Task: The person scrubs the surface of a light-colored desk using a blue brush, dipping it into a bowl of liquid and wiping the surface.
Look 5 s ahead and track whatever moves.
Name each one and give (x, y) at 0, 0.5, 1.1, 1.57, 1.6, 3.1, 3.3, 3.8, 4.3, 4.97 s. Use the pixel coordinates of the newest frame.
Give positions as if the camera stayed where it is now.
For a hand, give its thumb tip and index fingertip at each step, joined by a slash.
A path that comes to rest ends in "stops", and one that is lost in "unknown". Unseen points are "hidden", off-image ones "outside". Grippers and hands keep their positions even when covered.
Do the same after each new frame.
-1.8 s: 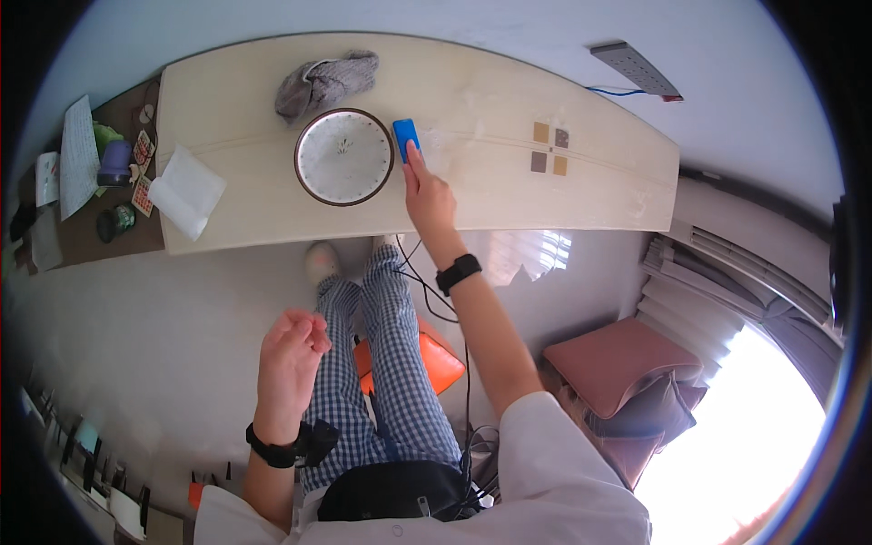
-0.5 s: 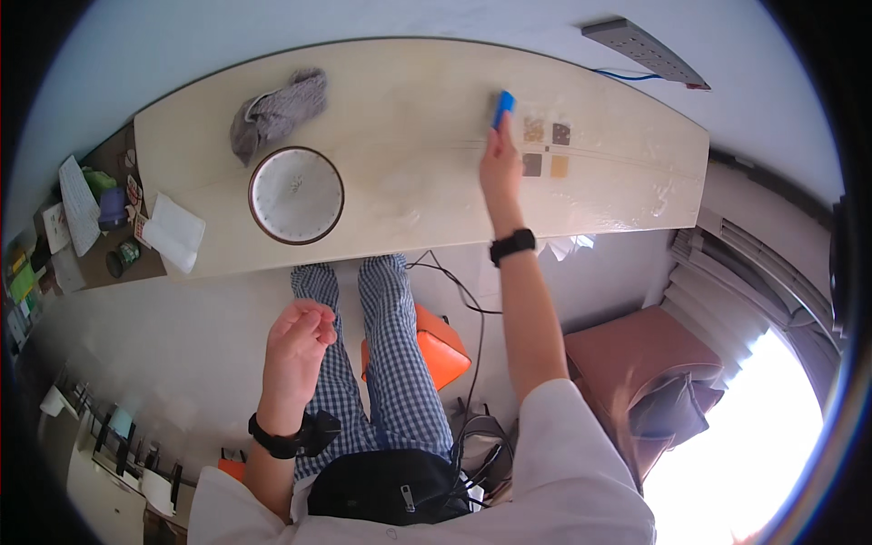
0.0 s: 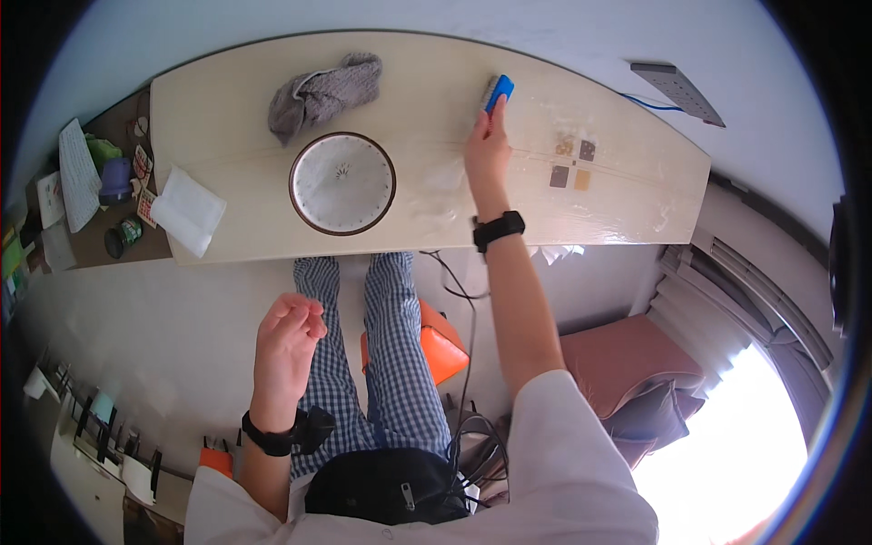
blue scrub brush: (499, 93) (488, 127) (484, 118) (492, 104) (493, 90) (567, 193) (534, 196) (491, 139) (468, 102) (494, 95)
left hand: (299, 309)/(306, 306) (299, 305)/(306, 302) (299, 301)/(309, 299) (303, 295)/(311, 294) (302, 295)/(309, 293) (171, 358)/(174, 354) (158, 323)/(163, 318) (256, 316)/(262, 315) (293, 304)/(297, 307) (289, 311)/(293, 313)
right hand: (487, 122)/(504, 105) (495, 149)/(500, 125) (481, 142)/(491, 117) (485, 136)/(497, 106) (486, 134)/(497, 105) (555, 203)/(533, 221) (537, 211)/(516, 242) (499, 170)/(503, 185) (491, 119)/(515, 136) (507, 109)/(541, 131)

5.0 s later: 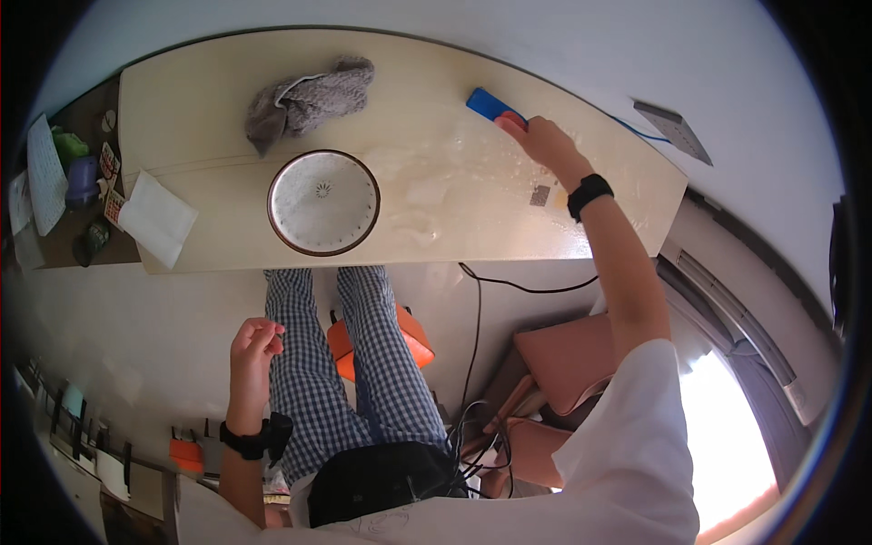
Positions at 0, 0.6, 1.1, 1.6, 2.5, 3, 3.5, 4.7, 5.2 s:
blue scrub brush: (488, 105) (532, 129) (455, 129) (409, 203) (485, 160) (495, 157) (496, 157) (410, 106) (456, 92)
grey cloth: (309, 102) (309, 102) (309, 102) (309, 102) (241, 118) stops
white tissue pack: (157, 218) (157, 218) (157, 218) (157, 218) (157, 218) (157, 218) (164, 197) (109, 193) (109, 193)
left hand: (269, 325)/(273, 326) (257, 325)/(262, 327) (265, 241)/(258, 220) (278, 138)/(290, 102) (172, 168)/(163, 148) (151, 220)/(121, 227) (162, 214)/(153, 215) (280, 252)/(270, 241) (279, 262)/(271, 254)
right hand: (501, 123)/(530, 147) (534, 141)/(522, 174) (472, 144)/(473, 173) (428, 220)/(453, 222) (478, 177)/(480, 199) (486, 171)/(483, 204) (487, 170)/(480, 206) (418, 129)/(425, 158) (455, 120)/(463, 143)

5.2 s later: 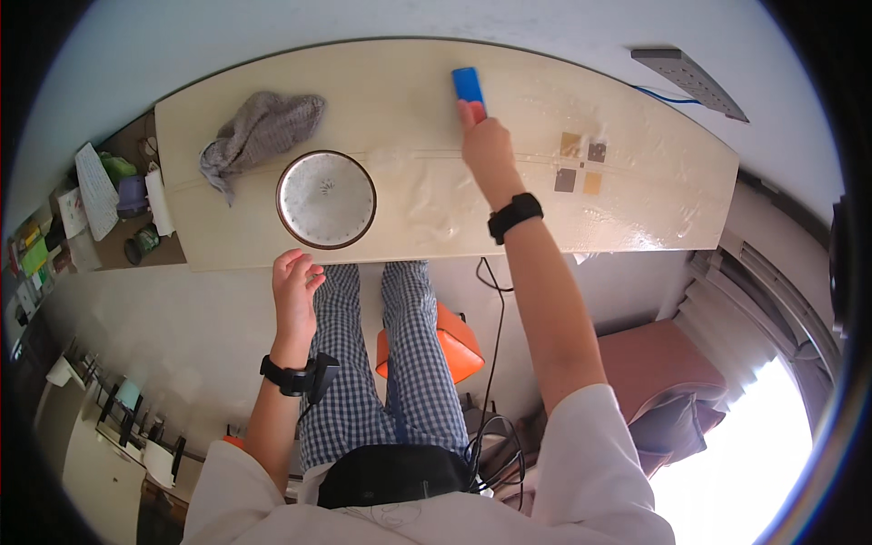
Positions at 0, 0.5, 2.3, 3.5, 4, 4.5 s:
blue scrub brush: (467, 86) (503, 91) (526, 86) (529, 71) (566, 89) (533, 71)
left hand: (304, 258)/(300, 252) (299, 271)/(295, 265) (269, 289)/(268, 283) (262, 299)/(263, 294) (253, 308)/(254, 303) (255, 304)/(256, 299)
right hand: (469, 112)/(485, 137) (510, 116)/(522, 145) (537, 89)/(531, 140) (523, 79)/(515, 125) (568, 86)/(559, 131) (530, 70)/(525, 117)

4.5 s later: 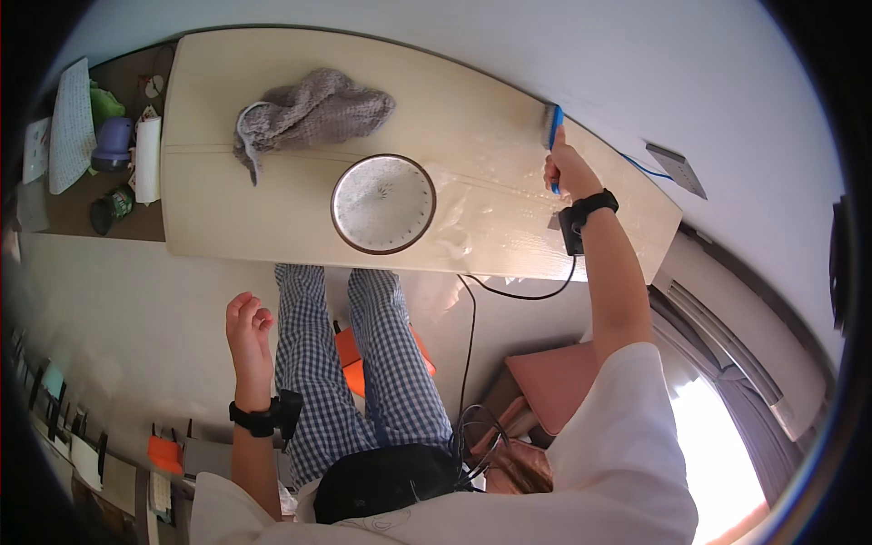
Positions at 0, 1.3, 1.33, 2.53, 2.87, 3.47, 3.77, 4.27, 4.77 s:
blue scrub brush: (553, 123) (521, 140) (522, 128) (529, 126) (529, 124) (518, 135) (517, 143) (522, 127) (524, 137)
right hand: (550, 121)/(535, 159) (522, 144)/(524, 189) (523, 133)/(523, 179) (529, 149)/(541, 165) (520, 146)/(526, 169) (512, 151)/(521, 172) (514, 150)/(521, 174) (517, 140)/(523, 164) (520, 144)/(526, 176)

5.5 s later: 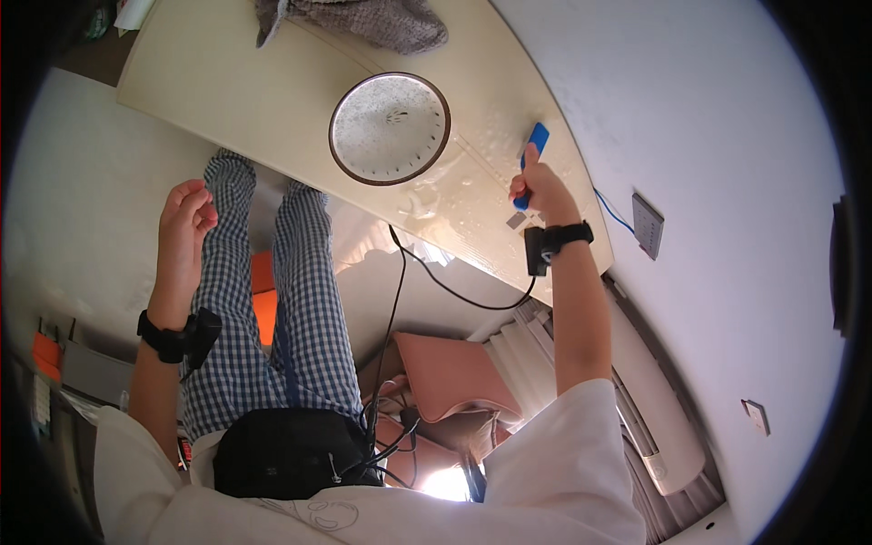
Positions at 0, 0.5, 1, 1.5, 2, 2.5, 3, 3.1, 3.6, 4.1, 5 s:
blue scrub brush: (537, 139) (529, 153) (520, 164) (481, 120) (468, 158) (479, 164) (485, 160) (511, 180) (509, 180) (503, 193) (439, 174)
white bowl with brown rim: (390, 128) (390, 128) (390, 128) (390, 128) (390, 128) (389, 126) (333, 76) (344, 73) stops
left hand: (204, 190)/(207, 183) (213, 194)/(214, 188) (226, 196)/(226, 189) (229, 197)/(230, 190) (288, 147)/(291, 133) (333, 142)/(336, 103) (265, 101)/(272, 72) (274, 95)/(280, 68) (285, 95)/(288, 68) (263, 133)/(252, 108) (289, 177)/(285, 160)
right hand: (530, 144)/(515, 171) (525, 159)/(505, 181) (510, 179)/(494, 199) (470, 143)/(469, 162) (465, 168)/(467, 187) (464, 179)/(472, 195) (467, 170)/(468, 191) (487, 180)/(486, 199) (479, 179)/(481, 193) (481, 198)/(482, 214) (431, 192)/(414, 206)

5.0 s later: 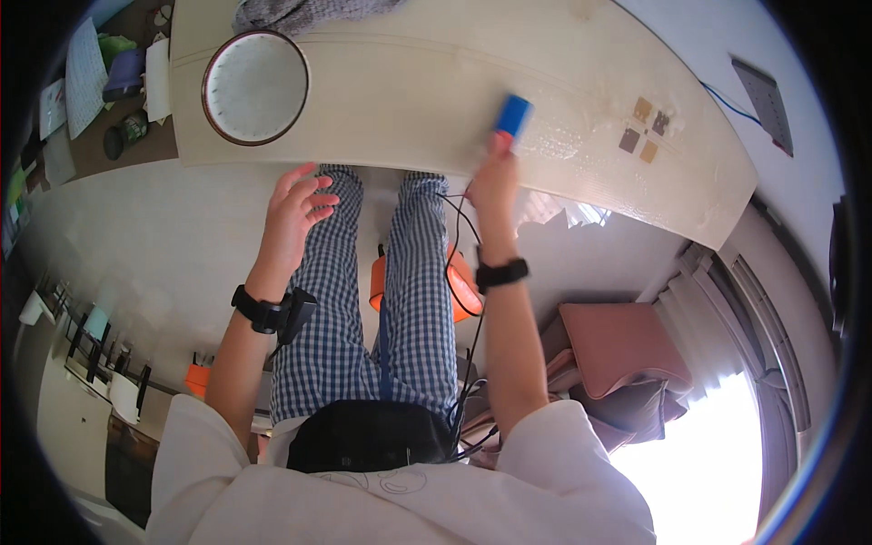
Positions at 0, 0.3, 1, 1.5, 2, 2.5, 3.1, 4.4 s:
blue scrub brush: (512, 116) (496, 76) (565, 91) (568, 111) (508, 82) (444, 75) (423, 55) (521, 99)
left hand: (320, 177)/(324, 162) (327, 173)/(330, 159) (336, 178)/(340, 164) (341, 182)/(344, 167) (351, 182)/(355, 167) (362, 191)/(369, 181) (357, 199)/(363, 187) (289, 249)/(292, 232)
right hand: (508, 139)/(501, 161) (478, 110)/(476, 135) (535, 111)/(541, 131) (540, 126)/(543, 148) (504, 108)/(510, 129) (447, 107)/(462, 125) (429, 85)/(446, 103) (509, 122)/(507, 141)

